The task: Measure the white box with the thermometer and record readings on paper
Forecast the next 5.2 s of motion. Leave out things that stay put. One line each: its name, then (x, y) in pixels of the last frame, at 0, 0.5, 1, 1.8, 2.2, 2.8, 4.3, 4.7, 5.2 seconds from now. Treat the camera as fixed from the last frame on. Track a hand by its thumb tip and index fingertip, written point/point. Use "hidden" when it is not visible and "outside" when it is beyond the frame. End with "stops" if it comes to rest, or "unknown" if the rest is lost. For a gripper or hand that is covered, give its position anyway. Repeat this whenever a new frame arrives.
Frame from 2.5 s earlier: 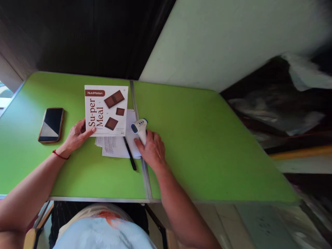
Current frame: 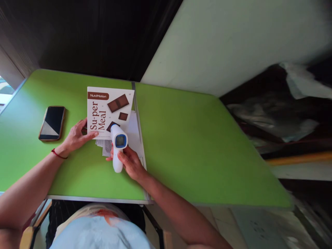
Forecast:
white Super Meal box: (109, 113) (109, 113) (109, 113) (107, 112) (109, 104) stops
white and blue infrared thermometer: (119, 145) (119, 146) (119, 146) (124, 145) (142, 130) (143, 130) (145, 134) stops
black pen: (129, 153) (129, 153) (129, 153) (129, 153) (129, 153) (129, 153) (143, 157) (139, 158) (138, 158)
left hand: (99, 134)/(95, 125) (100, 135)/(95, 123) (99, 134)/(93, 122) (99, 132)/(95, 123) (97, 126)/(89, 111) (84, 125)/(78, 114) (113, 194)/(124, 168) stops
right hand: (116, 153)/(111, 150) (116, 153)/(111, 150) (116, 154)/(111, 150) (121, 154)/(116, 150) (139, 136)/(144, 131) (142, 136)/(145, 133) (121, 151)/(123, 151) (120, 150)/(121, 154) (119, 151)/(120, 154)

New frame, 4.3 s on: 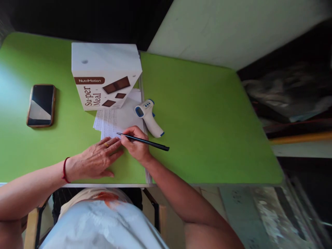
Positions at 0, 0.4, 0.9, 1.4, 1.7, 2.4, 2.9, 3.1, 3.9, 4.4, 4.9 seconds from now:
white Super Meal box: (105, 75) (105, 75) (105, 75) (105, 75) (105, 75) (105, 75) (105, 75) (105, 75) (105, 75) (105, 75) (105, 84)
black pen: (144, 141) (140, 142) (138, 142) (139, 142) (139, 142) (138, 142) (139, 141) (139, 141) (141, 143) (122, 138) (123, 137)
left hand: (113, 177)/(123, 152) (112, 177)/(123, 152) (113, 177)/(123, 152) (113, 176)/(123, 153) (113, 176)/(123, 153) (113, 176)/(124, 152) (112, 176)/(122, 153) (112, 176)/(121, 152) (113, 175)/(122, 152) (88, 118)/(85, 119) unknown
right hand: (120, 136)/(122, 136) (119, 134)/(120, 138) (118, 135)/(120, 139) (119, 134)/(120, 138) (118, 135)/(120, 139) (118, 134)/(121, 139) (119, 134)/(121, 138) (120, 134)/(122, 138) (122, 132)/(120, 134) (127, 131)/(117, 126) (111, 138)/(110, 134)

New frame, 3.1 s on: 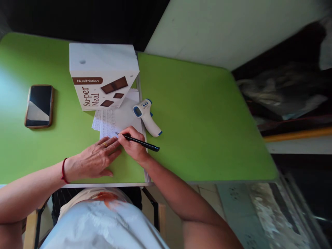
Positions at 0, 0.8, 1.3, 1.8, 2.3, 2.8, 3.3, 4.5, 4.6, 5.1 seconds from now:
white Super Meal box: (103, 76) (103, 76) (103, 76) (103, 85) (103, 95) (102, 94) (103, 95) (105, 98) stops
white and blue infrared thermometer: (146, 116) (146, 116) (146, 116) (146, 116) (146, 116) (141, 114) (118, 135) (116, 138) stops
black pen: (137, 141) (139, 142) (121, 138) (121, 137) (123, 140) stops
left hand: (111, 176)/(120, 152) (112, 175)/(121, 152) (86, 118)/(83, 119) unknown
right hand: (118, 134)/(120, 138) (121, 132)/(119, 134) (125, 131)/(115, 126) (110, 139)/(109, 134) (111, 137)/(111, 133) (136, 120)/(140, 116) (112, 146)/(113, 139) (111, 145)/(104, 142) stops

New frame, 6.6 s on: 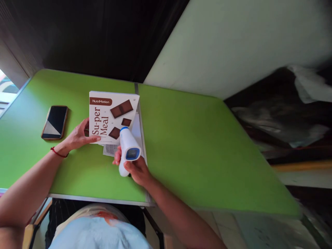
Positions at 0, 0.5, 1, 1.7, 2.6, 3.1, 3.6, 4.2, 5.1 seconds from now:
white Super Meal box: (112, 117) (109, 110) (101, 105) (104, 104) stops
white and blue infrared thermometer: (129, 151) (143, 134) (147, 139) stops
black pen: (126, 157) (126, 157) (127, 156) (146, 158) (138, 160) stops
left hand: (101, 140)/(97, 122) (99, 132)/(93, 117) (97, 129)/(84, 108) (114, 154)/(116, 146) (111, 161)/(113, 155) stops
right hand: (123, 161)/(118, 157) (139, 140)/(144, 135) (123, 149)/(122, 144) (133, 147)/(126, 143) (119, 153)/(119, 155) (118, 153)/(119, 155) (119, 153)/(120, 155) stops

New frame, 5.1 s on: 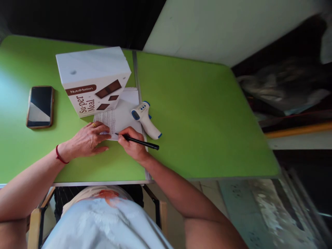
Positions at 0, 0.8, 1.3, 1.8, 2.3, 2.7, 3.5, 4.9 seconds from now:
white Super Meal box: (93, 81) (93, 81) (93, 81) (93, 83) (101, 95) stops
white and blue infrared thermometer: (145, 119) (145, 119) (145, 119) (145, 119) (145, 119) (142, 112) (112, 136) (113, 135)
black pen: (137, 141) (138, 141) (126, 138) (122, 140) stops
left hand: (108, 147)/(109, 138) (108, 147)/(110, 138) (106, 138)/(100, 139) (91, 113)/(76, 94) (92, 113)/(86, 105) (94, 116)/(87, 106) (93, 123)/(85, 105) (95, 123)/(87, 110)
right hand: (116, 135)/(120, 138) (117, 135)/(120, 138) (126, 129)/(115, 127) (114, 136)/(112, 130) (122, 131)/(121, 129) (134, 122)/(135, 119) (109, 144)/(103, 143) (110, 144)/(103, 142)

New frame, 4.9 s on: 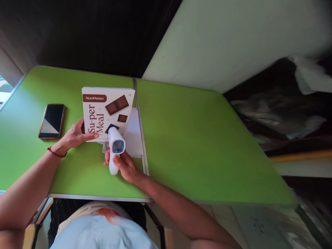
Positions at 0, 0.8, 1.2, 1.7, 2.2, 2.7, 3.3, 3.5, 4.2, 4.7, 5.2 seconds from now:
white Super Meal box: (107, 114) (107, 114) (106, 114) (98, 102) (101, 101) stops
white and blue infrared thermometer: (116, 148) (116, 149) (116, 149) (140, 130) (144, 133) stops
black pen: (125, 156) (125, 156) (125, 156) (125, 156) (125, 154) (134, 153) (139, 159) stops
left hand: (100, 137)/(93, 124) (100, 136)/(94, 123) (100, 134)/(93, 121) (96, 126)/(84, 112) (89, 126)/(72, 107) (108, 161)/(110, 152) (107, 163)/(113, 152) stops
right hand: (112, 157)/(106, 155) (112, 157)/(107, 154) (113, 158)/(110, 154) (136, 136)/(143, 128) (120, 147)/(123, 143) (129, 146)/(129, 140) (119, 152)/(122, 154) stops

